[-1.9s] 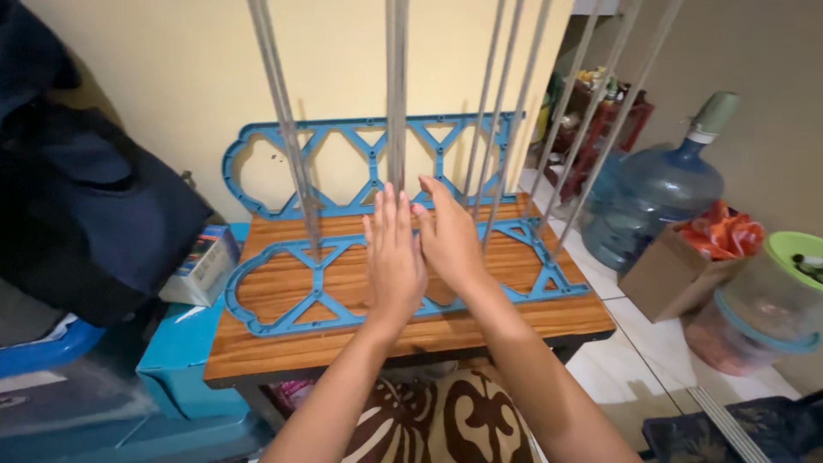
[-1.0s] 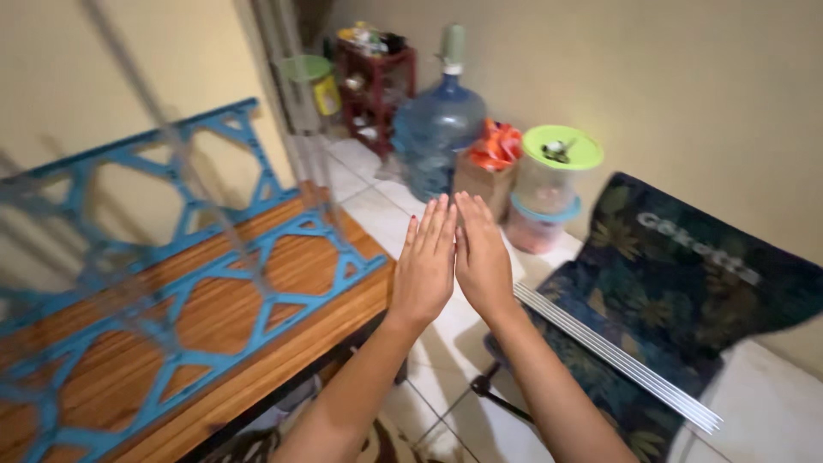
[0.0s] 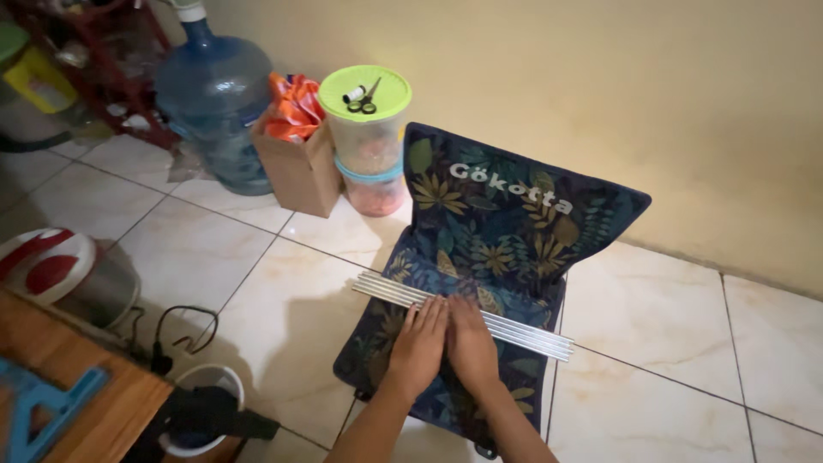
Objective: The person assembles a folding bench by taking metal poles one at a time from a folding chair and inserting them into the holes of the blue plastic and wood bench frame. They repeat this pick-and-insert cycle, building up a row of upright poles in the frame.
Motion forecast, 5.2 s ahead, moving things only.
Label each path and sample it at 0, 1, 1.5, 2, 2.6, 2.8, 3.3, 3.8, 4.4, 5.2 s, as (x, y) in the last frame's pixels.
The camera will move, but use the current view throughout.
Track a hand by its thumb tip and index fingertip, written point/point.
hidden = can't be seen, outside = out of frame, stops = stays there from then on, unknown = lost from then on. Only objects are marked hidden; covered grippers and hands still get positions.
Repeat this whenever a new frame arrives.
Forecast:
silver metal pole: hidden (455, 315) (363, 265) (6, 318) hidden hidden hidden hidden hidden hidden
left hand: (439, 334)/(442, 303) (434, 337)/(432, 302) (393, 329)/(379, 282) (197, 383)/(139, 309) unknown
right hand: (453, 325)/(455, 299) (453, 318)/(453, 312) (397, 294)/(396, 285) (165, 329)/(160, 308) outside unknown

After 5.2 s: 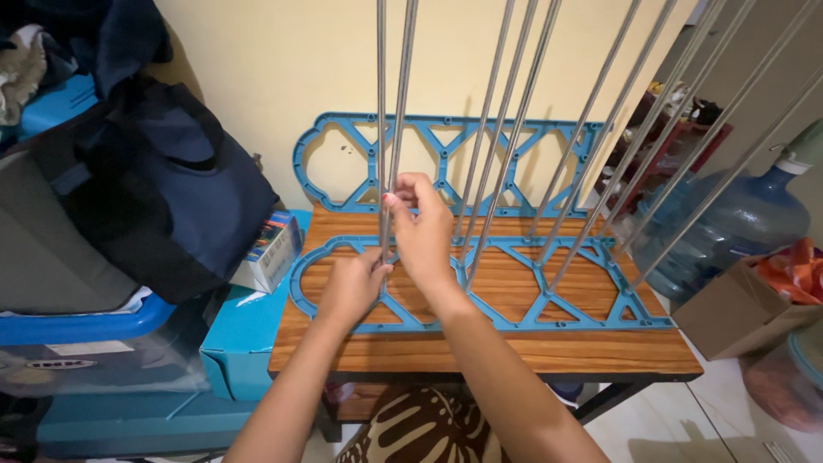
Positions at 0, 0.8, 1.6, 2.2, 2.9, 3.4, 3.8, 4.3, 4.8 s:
silver metal pole: (399, 129) (389, 138) (376, 121) (432, 229) stops
left hand: (391, 268)/(388, 255) (384, 269)/(386, 261) (382, 264)/(375, 245) (544, 251)/(542, 207) outside outside outside outside outside
right hand: (388, 197)/(395, 183) (382, 210)/(378, 204) (378, 222)/(379, 201) (556, 229)/(554, 207) outside outside outside outside outside

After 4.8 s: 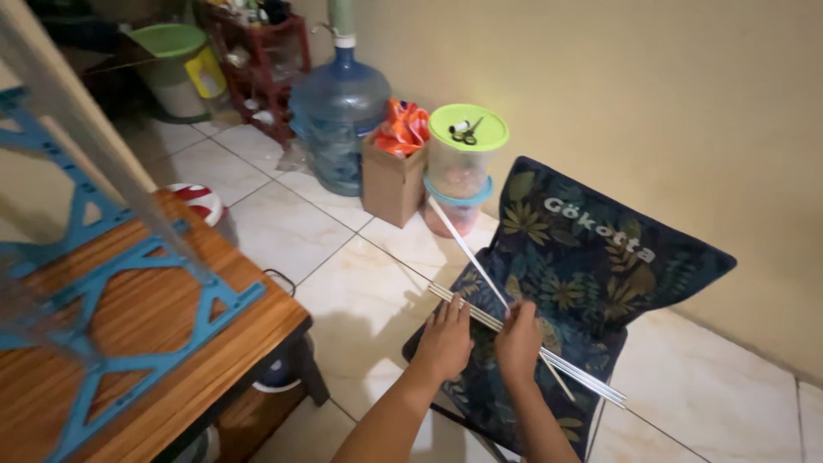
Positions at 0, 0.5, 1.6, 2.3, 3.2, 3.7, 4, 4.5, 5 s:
silver metal pole: (502, 298) (332, 126) (45, 87) (29, 118) (46, 144) (45, 146) outside stops
left hand: (470, 343)/(464, 302) (380, 301)/(383, 280) (222, 283)/(220, 267) (227, 285)/(223, 273) (249, 272)/(239, 270) (235, 274)/(228, 269) (229, 289)/(191, 255) (400, 279)/(400, 240) (494, 331)/(499, 310)
right hand: (510, 310)/(515, 307) (379, 221)/(381, 199) (199, 211)/(190, 194) (191, 224)/(170, 206) (168, 229)/(173, 220) (173, 233)/(176, 205) (239, 240)/(238, 200) (410, 276)/(415, 238) (511, 329)/(515, 311)

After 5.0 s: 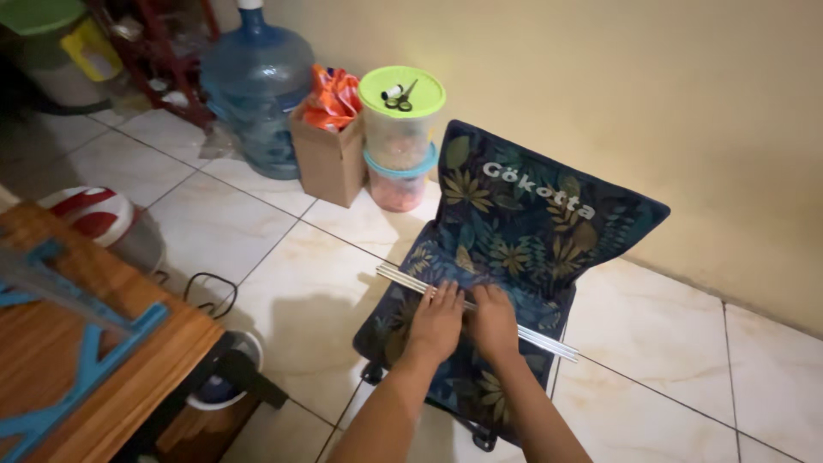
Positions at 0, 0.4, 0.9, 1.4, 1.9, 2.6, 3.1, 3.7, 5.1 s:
silver metal pole: hidden hidden (491, 310) (396, 223) (105, 178) outside outside outside outside
left hand: (455, 313)/(458, 290) (464, 332)/(467, 312) (449, 332)/(456, 304) (409, 307)/(402, 256) (208, 302)/(146, 248) outside outside outside (11, 462)/(23, 433)
right hand: (471, 311)/(473, 292) (490, 319)/(490, 308) (485, 309)/(485, 303) (408, 255)/(414, 248) (177, 245)/(185, 226) outside outside outside outside

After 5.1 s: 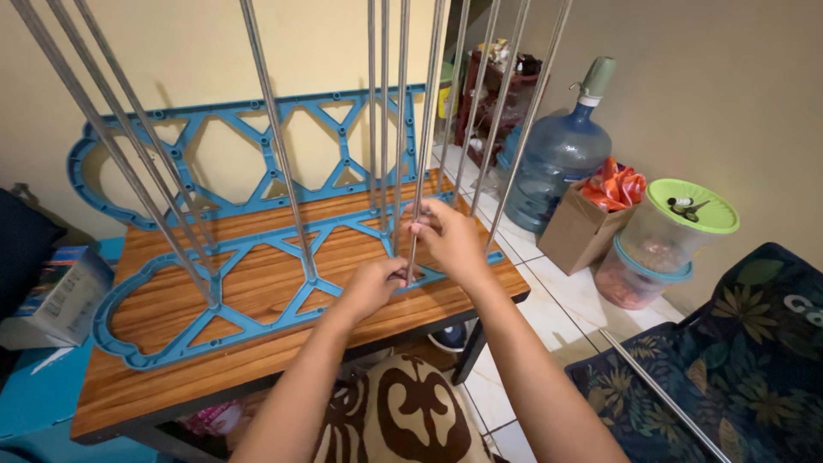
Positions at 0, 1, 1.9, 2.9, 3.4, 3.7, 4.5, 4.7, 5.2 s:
silver metal pole: (427, 129) (413, 138) stops
silver metal pole: hidden hidden hidden (689, 404) (664, 285) (647, 205) (355, 134) (308, 140) (297, 148)
left hand: (404, 281)/(416, 271) (498, 251)/(508, 226) (647, 404)/(665, 387) (631, 417)/(642, 394) (635, 356)/(645, 317) (597, 304)/(605, 255) (345, 275)/(339, 243) (316, 287)/(315, 270) (307, 294)/(304, 278)
right hand: (414, 226)/(408, 212) (511, 225)/(508, 210) (680, 409)/(683, 396) (680, 418)/(687, 414) (656, 324)/(661, 321) (617, 263)/(624, 260) (343, 218)/(350, 207) (302, 219)/(302, 202) (291, 227)/(280, 215)

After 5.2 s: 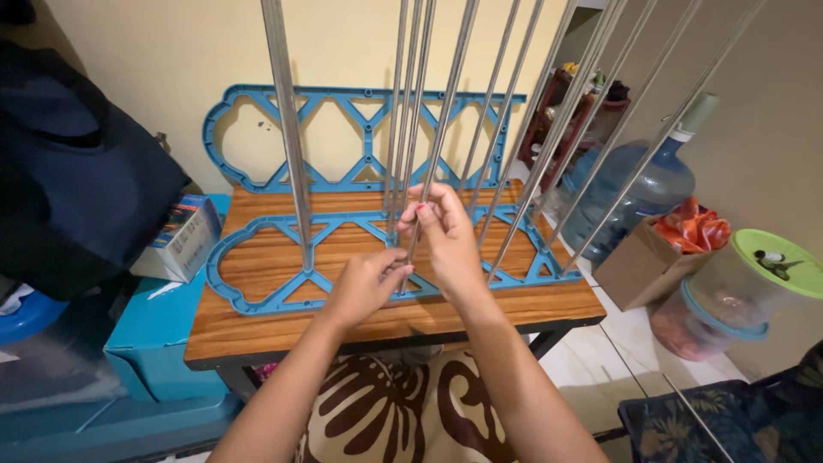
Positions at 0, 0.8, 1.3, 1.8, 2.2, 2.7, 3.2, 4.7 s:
silver metal pole: (440, 135) (426, 147) (423, 144) (422, 135) (532, 155) stops
silver metal pole: (701, 424) (701, 424) (701, 424) (701, 424) (701, 424) (701, 424) (701, 424) (763, 285)
left hand: (410, 270)/(408, 255) (411, 269)/(410, 265) (407, 267)/(409, 266) (406, 267)/(399, 234) (490, 255)/(492, 211) (645, 314)/(675, 274) (708, 433)/(746, 411) (672, 366)/(689, 314)
right hand: (420, 205)/(412, 192) (412, 213)/(405, 203) (407, 211)/(410, 208) (409, 216)/(411, 200) (509, 234)/(509, 210) (646, 321)/(677, 277) (715, 449)/(749, 418) (691, 337)/(698, 323)

